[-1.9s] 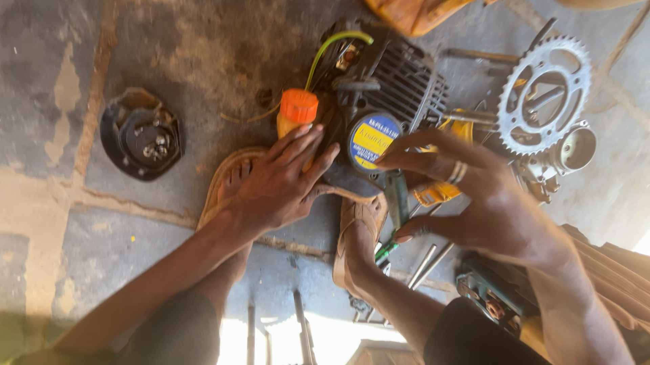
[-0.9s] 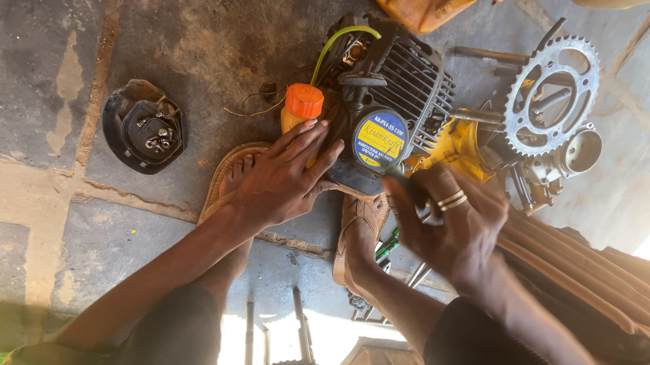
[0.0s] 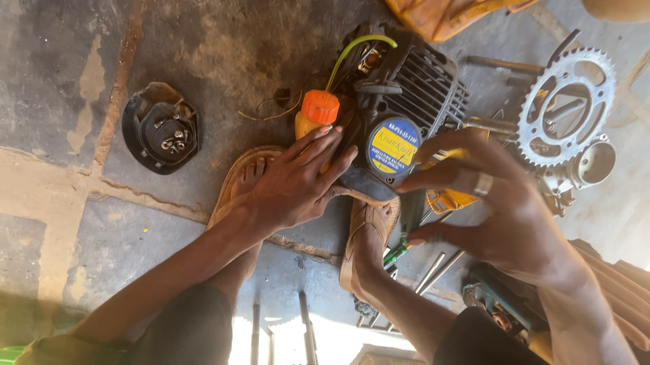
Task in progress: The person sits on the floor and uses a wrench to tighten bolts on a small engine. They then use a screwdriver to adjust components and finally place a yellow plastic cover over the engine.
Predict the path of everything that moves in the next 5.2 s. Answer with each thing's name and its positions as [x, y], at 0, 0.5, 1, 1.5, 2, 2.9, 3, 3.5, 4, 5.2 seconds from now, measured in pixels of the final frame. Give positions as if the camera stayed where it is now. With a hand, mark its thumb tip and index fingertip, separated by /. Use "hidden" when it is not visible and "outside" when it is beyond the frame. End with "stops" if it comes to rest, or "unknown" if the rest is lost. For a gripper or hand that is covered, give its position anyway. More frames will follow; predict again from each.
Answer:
green T-handle wrench: [411, 208] [411, 206] [413, 195] [411, 192] [413, 197] [424, 206] [418, 212] [420, 185] [419, 199] hidden
right hand: [415, 208]/[406, 173] [412, 244]/[408, 174] [400, 210]/[402, 152] [401, 167]/[410, 112] [404, 209]/[411, 149] [441, 239]/[415, 193] [420, 216]/[389, 181] [413, 200]/[405, 167] [434, 232]/[408, 177] unknown

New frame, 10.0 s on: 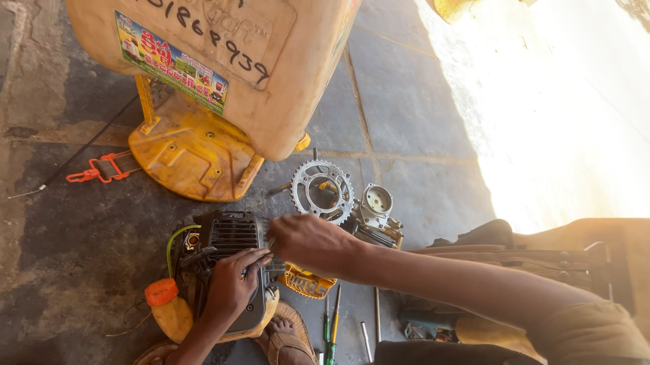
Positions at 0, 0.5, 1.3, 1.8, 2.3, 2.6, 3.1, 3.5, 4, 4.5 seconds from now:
green T-handle wrench: [268, 241] [278, 235] [277, 243] [274, 245] [276, 249] [272, 248] [277, 251] [272, 250] [266, 243] [277, 248]
left hand: [262, 260]/[265, 249] [261, 262]/[268, 250] [258, 265]/[268, 248] [257, 265]/[267, 249] [256, 269]/[267, 250] [258, 266]/[267, 251] [255, 266]/[265, 252] [253, 268]/[259, 255] [250, 267]/[257, 255] [255, 265]/[265, 251]
right hand: [289, 250]/[274, 246] [297, 250]/[309, 254] [294, 246]/[279, 233] [291, 245]/[263, 239] [295, 251]/[281, 249] [297, 244]/[272, 244] [287, 257]/[278, 249] [282, 259]/[282, 252] [277, 256]/[295, 256] [292, 241]/[281, 238]

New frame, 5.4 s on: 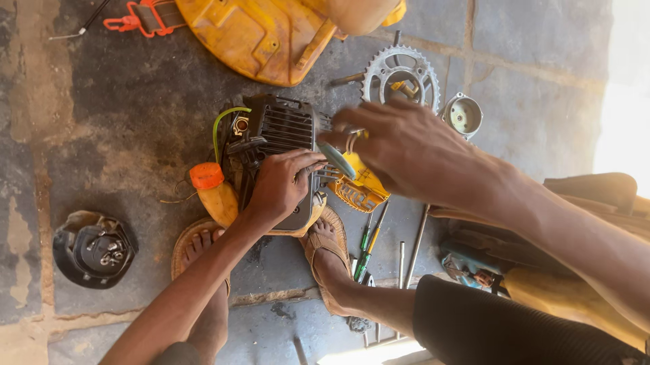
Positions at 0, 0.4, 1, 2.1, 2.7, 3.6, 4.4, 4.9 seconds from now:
small black engine with orange fuel cap: [272, 160] [272, 159] [274, 159] [258, 169] [264, 153] [269, 160] [277, 163] [275, 160]
left hand: [306, 171]/[323, 154] [306, 170]/[322, 153] [307, 172]/[318, 156] [293, 178]/[300, 164] [280, 194]/[293, 175] [271, 195]/[280, 175] [286, 245]/[278, 169] [291, 241]/[276, 172]
right hand: [334, 153]/[344, 145] [338, 159]/[351, 153] [350, 165]/[331, 163] [307, 198]/[309, 165] [324, 205]/[310, 180] [295, 228]/[286, 205] [271, 245]/[280, 233] [269, 253]/[258, 258]

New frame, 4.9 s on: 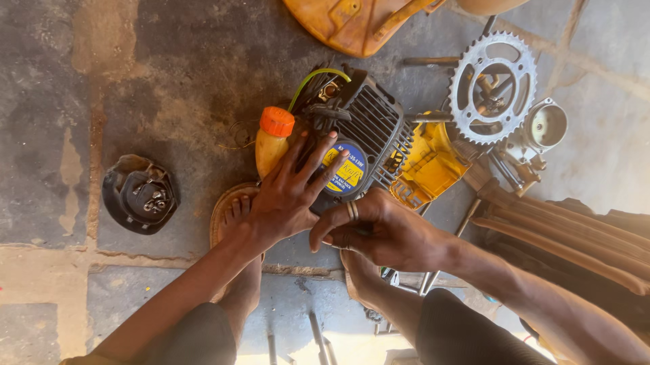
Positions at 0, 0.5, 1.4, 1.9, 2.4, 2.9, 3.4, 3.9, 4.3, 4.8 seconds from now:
small black engine with orange fuel cap: [340, 137] [342, 140] [334, 140] [326, 146] [341, 139] [343, 140] [333, 145] [313, 106] [304, 163] [293, 173]
green T-handle wrench: hidden hidden hidden hidden hidden [431, 226] [432, 220] [433, 214] stops
left hand: [341, 226]/[343, 152] [340, 233]/[329, 142] [346, 233]/[323, 144] [348, 232]/[325, 146] [338, 218]/[327, 149] [312, 126]/[285, 97] [257, 107]/[270, 122] [187, 109]/[227, 88] [232, 151]/[232, 123] [217, 171]/[212, 130]
right hand: [331, 243]/[318, 245] [356, 241]/[341, 252] [335, 131]/[325, 142] [347, 120]/[344, 127] [446, 208]/[433, 202] [418, 219]/[415, 205] [400, 110]/[386, 121] [409, 101]/[397, 103] [371, 180]/[372, 182] [442, 181]/[464, 174]

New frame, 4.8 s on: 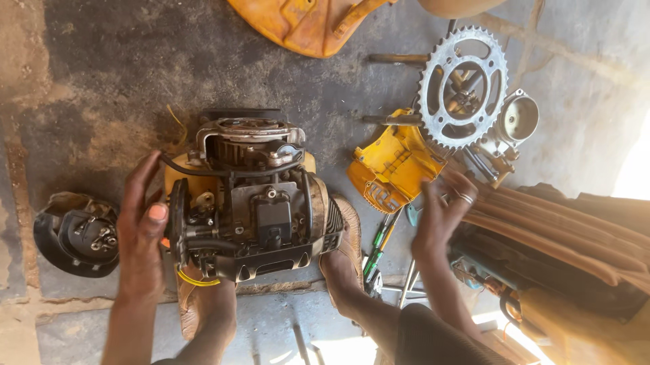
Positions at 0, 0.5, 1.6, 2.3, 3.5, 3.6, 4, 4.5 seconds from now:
small black engine with orange fuel cap: [254, 198] [251, 200] [239, 224] stops
yellow plastic engine cover: [394, 167] [396, 227] [226, 173] [384, 46] [134, 224] [147, 223] [179, 212] [206, 202]
left hand: [160, 213]/[154, 157] [180, 204]/[152, 154] [267, 165]/[253, 100] [301, 120]/[279, 53] [234, 232]/[209, 183] [237, 237]/[210, 187] [237, 236]/[210, 186] [248, 286]/[226, 206]
right hand: [417, 184]/[439, 174] [427, 214]/[433, 202] [388, 150]/[391, 83] [351, 129]/[360, 98] [342, 234]/[328, 150] [343, 239]/[328, 158] [350, 238]/[331, 177] [339, 211]/[333, 165]

